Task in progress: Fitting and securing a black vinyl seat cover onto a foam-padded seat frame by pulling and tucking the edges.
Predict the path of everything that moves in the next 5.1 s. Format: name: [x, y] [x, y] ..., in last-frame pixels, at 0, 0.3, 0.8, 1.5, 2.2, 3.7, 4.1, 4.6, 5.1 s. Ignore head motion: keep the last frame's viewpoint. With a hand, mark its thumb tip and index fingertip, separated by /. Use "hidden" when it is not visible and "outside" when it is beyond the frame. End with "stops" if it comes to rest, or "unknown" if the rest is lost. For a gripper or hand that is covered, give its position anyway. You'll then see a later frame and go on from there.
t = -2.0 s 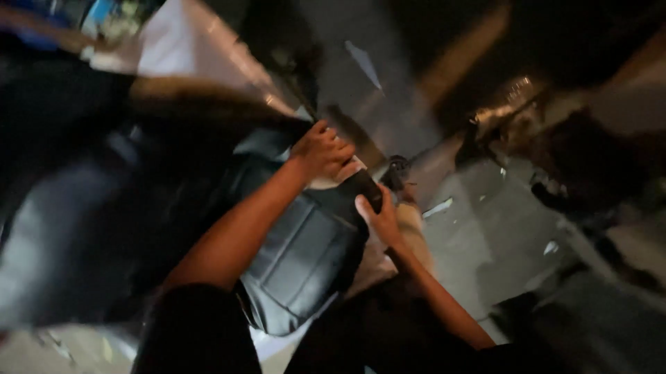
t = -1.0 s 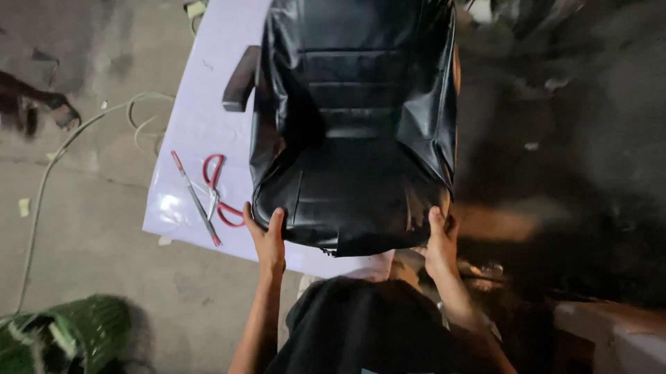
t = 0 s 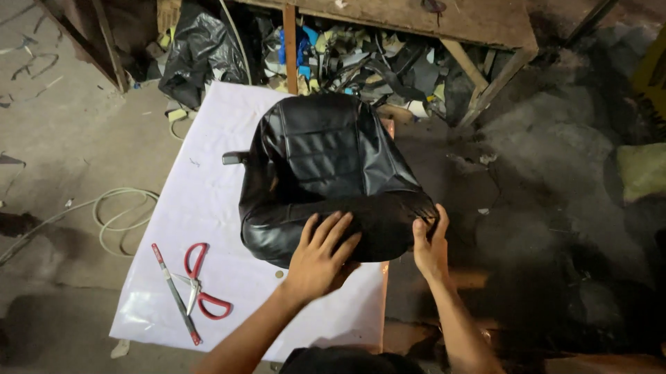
seat with black vinyl cover: [329, 181] [330, 180] [333, 182] [338, 187] [322, 186] [342, 188] [344, 187] [343, 185] [330, 194]
red-handled scissors: [197, 284] [197, 284] [197, 284] [197, 284] [195, 301] [291, 246] [301, 227] [238, 296] [264, 298]
left hand: [365, 269]/[360, 234] [336, 266]/[329, 256] [352, 246]/[345, 263] [234, 285]/[219, 288] [226, 320]/[226, 320] [293, 266]/[269, 254] [295, 254]/[285, 252] [259, 284]/[253, 297] [326, 258]/[310, 251]
right hand: [422, 215]/[439, 206] [421, 211]/[438, 200] [390, 232]/[401, 198] [328, 243]/[338, 219] [345, 218]/[341, 217] [344, 214]/[339, 216] [342, 222]/[338, 225] [349, 235]/[341, 219] [341, 253]/[324, 236]

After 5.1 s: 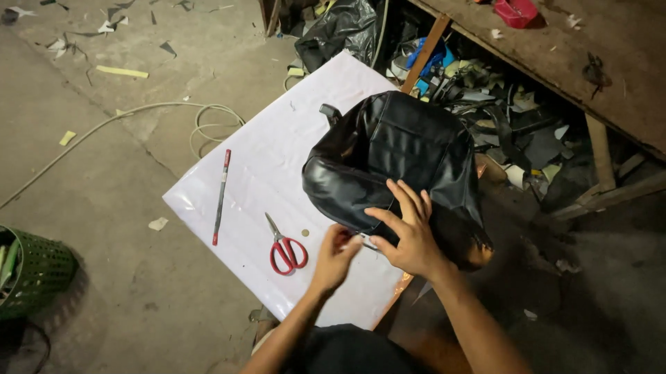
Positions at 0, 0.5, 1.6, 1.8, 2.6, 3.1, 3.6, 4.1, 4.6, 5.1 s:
left hand: [355, 237]/[345, 224] [336, 223]/[350, 230] [370, 246]/[364, 239] [352, 241]/[349, 250] [344, 260]/[329, 248] [313, 257]/[296, 254] [294, 239]/[271, 239] [309, 281]/[306, 281] [290, 265]/[293, 267] [295, 257]/[298, 252]
right hand: [373, 235]/[368, 210] [371, 239]/[355, 207] [383, 272]/[381, 244] [380, 269]/[388, 255] [407, 287]/[406, 286] [436, 303]/[454, 327] [458, 300]/[484, 320] [493, 268]/[463, 268] [481, 265]/[480, 258] [388, 263]/[386, 259]

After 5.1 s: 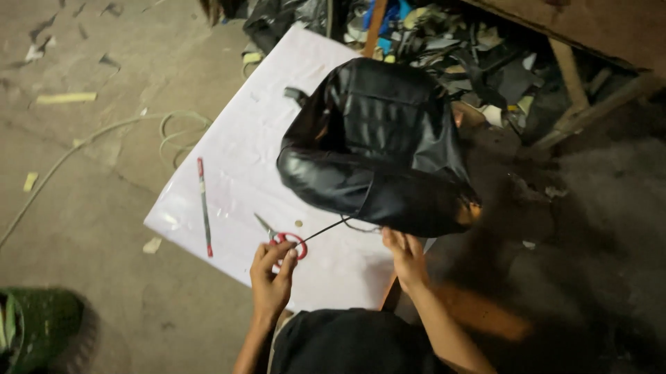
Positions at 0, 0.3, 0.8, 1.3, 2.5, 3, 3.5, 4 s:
seat with black vinyl cover: [375, 151] [367, 158] [352, 179] [332, 188] [364, 169] [368, 163] [366, 155] [371, 143]
left hand: [293, 250]/[295, 244] [310, 266]/[306, 268] [336, 275]/[323, 265] [351, 256]/[340, 237] [322, 220]/[322, 219] [312, 219]/[313, 220] [318, 210]/[321, 218] [365, 203]/[370, 208]
right hand: [386, 234]/[384, 230] [392, 218]/[374, 222] [399, 235]/[388, 232] [350, 219]/[347, 182] [347, 204]/[324, 189] [361, 216]/[332, 186] [362, 215]/[348, 196] [363, 213]/[347, 194]

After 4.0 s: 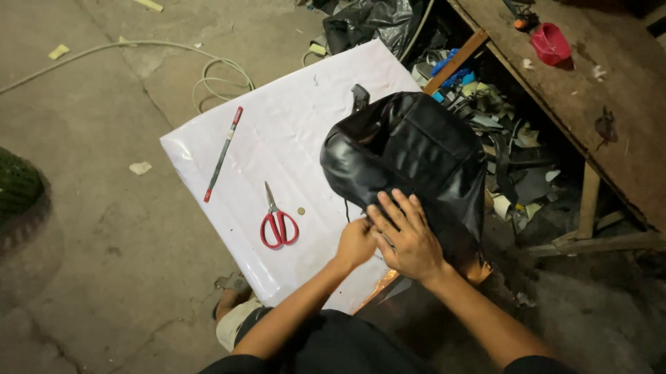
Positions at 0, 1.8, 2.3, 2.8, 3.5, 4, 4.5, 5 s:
seat with black vinyl cover: [409, 171] [378, 205] [445, 205] [400, 214] [441, 206] [437, 188] [444, 186] [448, 187]
right hand: [375, 230]/[371, 205] [430, 305]/[439, 305] [479, 234]/[485, 215] [475, 237]/[487, 219] [486, 215]/[501, 207] [494, 200]/[522, 198] [505, 203]/[528, 199] [490, 189]/[515, 193]

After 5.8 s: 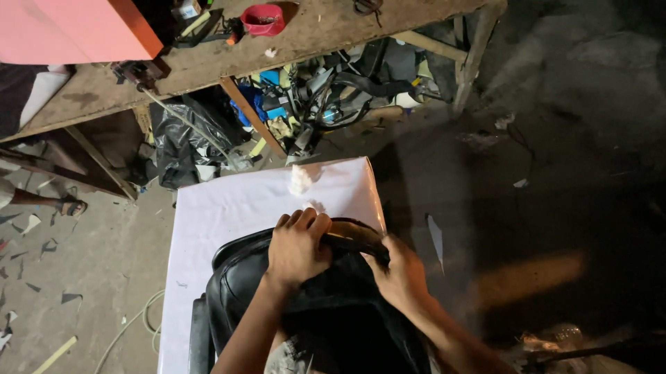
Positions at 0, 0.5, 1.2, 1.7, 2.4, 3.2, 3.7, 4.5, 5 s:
seat with black vinyl cover: [317, 306] [316, 297] [319, 288] [318, 288] [316, 302] [324, 302] [315, 297] [292, 304] [276, 311]
left hand: [323, 248]/[323, 226] [329, 245]/[335, 232] [338, 216]/[334, 211] [356, 213]/[337, 214] [371, 224]/[347, 218] [370, 226]/[348, 219] [371, 217]/[353, 217] [260, 246]/[242, 236] [225, 266]/[220, 256]
right hand: [366, 254]/[376, 243] [369, 251]/[374, 242] [357, 228]/[380, 235] [359, 220]/[375, 225] [391, 258]/[401, 261] [394, 240]/[392, 251] [393, 236]/[385, 243] [316, 230]/[324, 206] [245, 262]/[244, 226]

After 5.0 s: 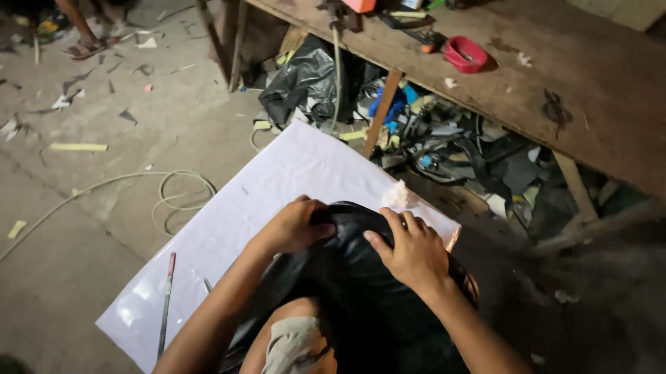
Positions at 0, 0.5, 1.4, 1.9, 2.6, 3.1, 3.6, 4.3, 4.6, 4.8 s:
seat with black vinyl cover: [349, 296] [342, 295] [333, 298] [331, 296] [336, 289] [333, 279] [334, 271] [352, 275] [351, 271] [357, 267]
left hand: [335, 223]/[330, 210] [322, 245]/[304, 227] [313, 245]/[316, 235] [303, 232]/[307, 219] [317, 224]/[309, 216] [323, 223]/[322, 208] [322, 221]/[325, 214] [325, 209]/[324, 220] [325, 205]/[324, 216] [346, 209]/[341, 196]
right hand: [366, 238]/[385, 209] [338, 250]/[353, 212] [347, 234]/[342, 211] [339, 226]/[329, 204] [328, 215]/[354, 204] [327, 213]/[348, 204] [334, 215]/[347, 201] [344, 200]/[350, 201] [339, 201]/[339, 211] [350, 207]/[338, 210]

